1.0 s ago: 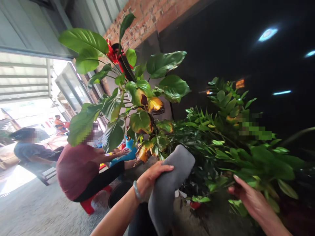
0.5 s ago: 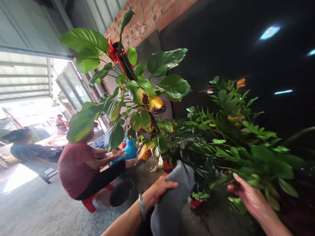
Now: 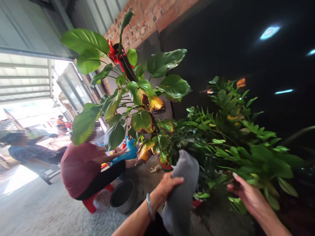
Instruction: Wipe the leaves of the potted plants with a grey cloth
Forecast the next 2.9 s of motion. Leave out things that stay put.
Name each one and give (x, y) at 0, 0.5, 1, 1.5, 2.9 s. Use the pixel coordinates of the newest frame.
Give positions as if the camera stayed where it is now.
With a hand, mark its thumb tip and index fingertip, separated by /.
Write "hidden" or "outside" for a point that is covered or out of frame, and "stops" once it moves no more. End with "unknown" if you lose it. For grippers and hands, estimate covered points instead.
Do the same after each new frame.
grey cloth: (182, 191) (194, 169) (194, 159) (188, 162) (177, 213)
left hand: (186, 180)/(183, 178) (194, 157)/(191, 157) (193, 152)/(191, 150) (188, 155)/(187, 154) (180, 205)/(178, 202)

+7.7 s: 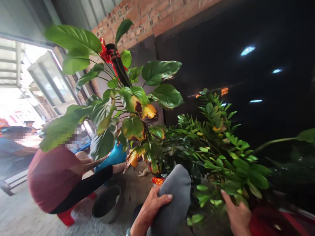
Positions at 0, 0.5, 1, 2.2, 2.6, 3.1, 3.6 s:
grey cloth: (174, 199) (192, 197) (190, 185) (191, 208) (192, 184) (192, 178) (190, 207)
left hand: (173, 194)/(174, 191) (195, 192)/(193, 191) (193, 182)/(191, 179) (194, 195)/(193, 196) (192, 174)/(191, 173) (192, 170)/(190, 169) (186, 204)/(190, 204)
right hand: (222, 189)/(228, 199) (217, 190)/(218, 193) (212, 187)/(213, 191) (214, 188)/(218, 194) (214, 188)/(217, 193) stops

